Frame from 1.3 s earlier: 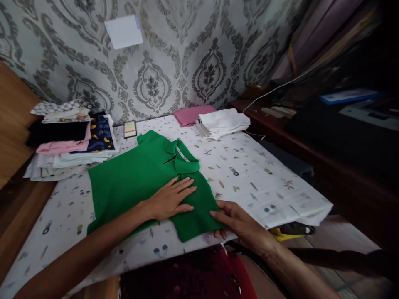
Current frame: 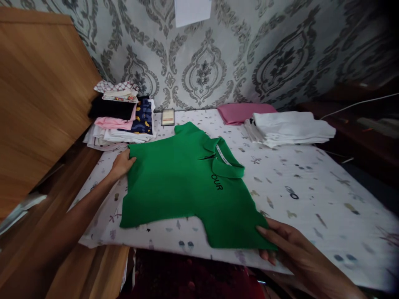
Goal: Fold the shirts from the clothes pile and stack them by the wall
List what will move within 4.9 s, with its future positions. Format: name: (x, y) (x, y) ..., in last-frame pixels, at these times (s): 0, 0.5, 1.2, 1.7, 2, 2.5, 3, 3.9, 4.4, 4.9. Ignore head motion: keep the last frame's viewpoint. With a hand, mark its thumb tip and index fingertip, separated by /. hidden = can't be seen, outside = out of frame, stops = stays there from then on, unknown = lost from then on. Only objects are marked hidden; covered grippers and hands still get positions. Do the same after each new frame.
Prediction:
green polo shirt: (186, 183) (184, 179) (185, 179) (182, 182) (181, 182) (178, 179) (177, 185) (180, 187) stops
left hand: (134, 158)/(133, 156) (148, 183)/(150, 168) (126, 216)/(135, 221) (143, 199)/(147, 178) (135, 164)/(135, 154) (136, 150)/(135, 149) (130, 161)/(137, 157) (158, 163)/(154, 151) (148, 169)/(142, 155) (234, 245)/(247, 247)
right hand: (252, 226)/(251, 231) (254, 224)/(250, 232) (263, 227)/(260, 229) unknown

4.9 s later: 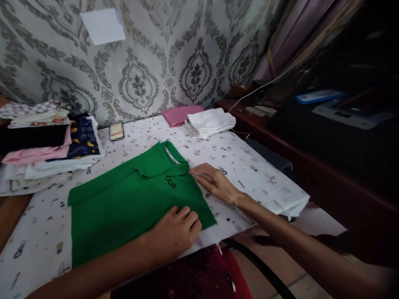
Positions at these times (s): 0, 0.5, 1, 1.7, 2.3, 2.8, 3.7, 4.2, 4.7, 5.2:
green polo shirt: (134, 203) (131, 192) (134, 187) (135, 185) (134, 181) (134, 180) (128, 188) (134, 180) (132, 180) (145, 171)
left hand: (189, 235)/(200, 231) (140, 149)/(141, 155) (149, 157)/(149, 154) (91, 224)/(82, 228) (84, 209)/(80, 212) (79, 204)/(79, 203) (87, 193)/(79, 184) (78, 185)/(76, 187) (78, 187)/(71, 188) (108, 147)/(109, 148)
right hand: (195, 176)/(188, 174) (187, 167)/(181, 165) (190, 170)/(181, 163) (146, 161)/(143, 160) (147, 156)/(147, 159) (146, 155)/(146, 157) (124, 192)/(121, 177) (102, 221)/(100, 206) (83, 235)/(78, 233) (131, 189)/(132, 185)

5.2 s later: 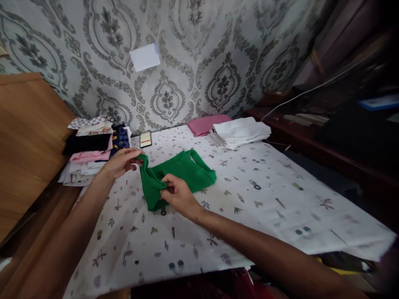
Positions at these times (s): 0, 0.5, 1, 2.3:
green polo shirt: (175, 177) (184, 175) (187, 172) (190, 168)
left hand: (144, 154)/(143, 154) (187, 151)/(182, 151) (193, 145)/(188, 150) (173, 160)/(172, 156)
right hand: (161, 192)/(162, 189) (204, 178)/(207, 176) (209, 176)/(210, 170) (197, 151)/(196, 149)

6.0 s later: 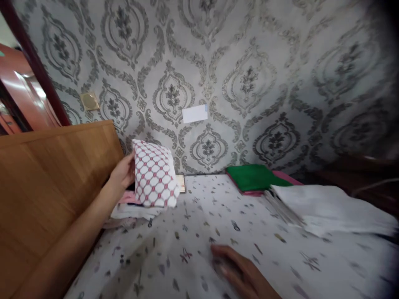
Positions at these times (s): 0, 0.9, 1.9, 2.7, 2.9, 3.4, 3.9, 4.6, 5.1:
white shirt with red lattice pattern: (155, 175) (184, 266) (188, 294) (275, 289) hidden outside outside outside outside
left hand: (140, 152)/(145, 156) (150, 228)/(148, 229) (164, 260)/(163, 254) outside/(211, 288) outside (143, 262)/(144, 260) (157, 280)/(164, 267) (149, 235)/(145, 229) outside
right hand: (221, 265)/(212, 246) (223, 271)/(215, 238) (169, 246)/(153, 236) unknown

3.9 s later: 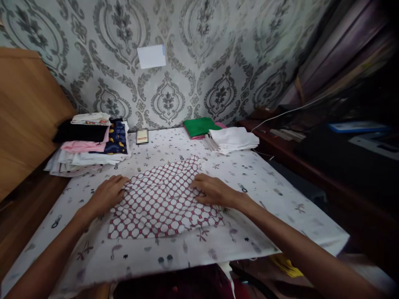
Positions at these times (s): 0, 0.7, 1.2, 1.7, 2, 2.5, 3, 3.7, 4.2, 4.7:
white shirt with red lattice pattern: (163, 202) (164, 195) (164, 195) (165, 193) (164, 195) (159, 204) (170, 204) (174, 203) stops
left hand: (124, 190)/(130, 185) (115, 169)/(112, 168) (123, 213)/(114, 218) (128, 217)/(124, 207) (122, 212)/(120, 200) (158, 174)/(160, 167) (195, 161)/(199, 161) (198, 157)/(200, 155) (202, 162)/(203, 159) (144, 165)/(145, 161)
right hand: (198, 196)/(191, 191) (189, 150)/(190, 141) (207, 209)/(211, 211) (209, 210)/(216, 217) (218, 196)/(222, 204) (205, 233)/(203, 232) (226, 224)/(211, 222) (231, 217)/(228, 200) (248, 194)/(244, 195) (178, 148)/(174, 146)

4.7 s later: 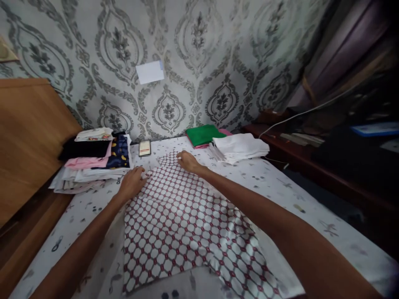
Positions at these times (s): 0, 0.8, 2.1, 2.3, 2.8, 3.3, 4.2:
white shirt with red lattice pattern: (178, 220) (181, 218) (176, 211) (175, 213) (176, 213) (166, 209) (168, 212)
left hand: (145, 179)/(146, 175) (124, 176)/(126, 177) (123, 199)/(123, 197) (120, 198)/(123, 195) (144, 213)/(140, 196) (195, 234)/(203, 216) (247, 277)/(260, 260)
right hand: (180, 160)/(176, 158) (178, 149)/(177, 148) (133, 294)/(124, 297) outside outside (259, 269)/(266, 265) (276, 264)/(274, 266)

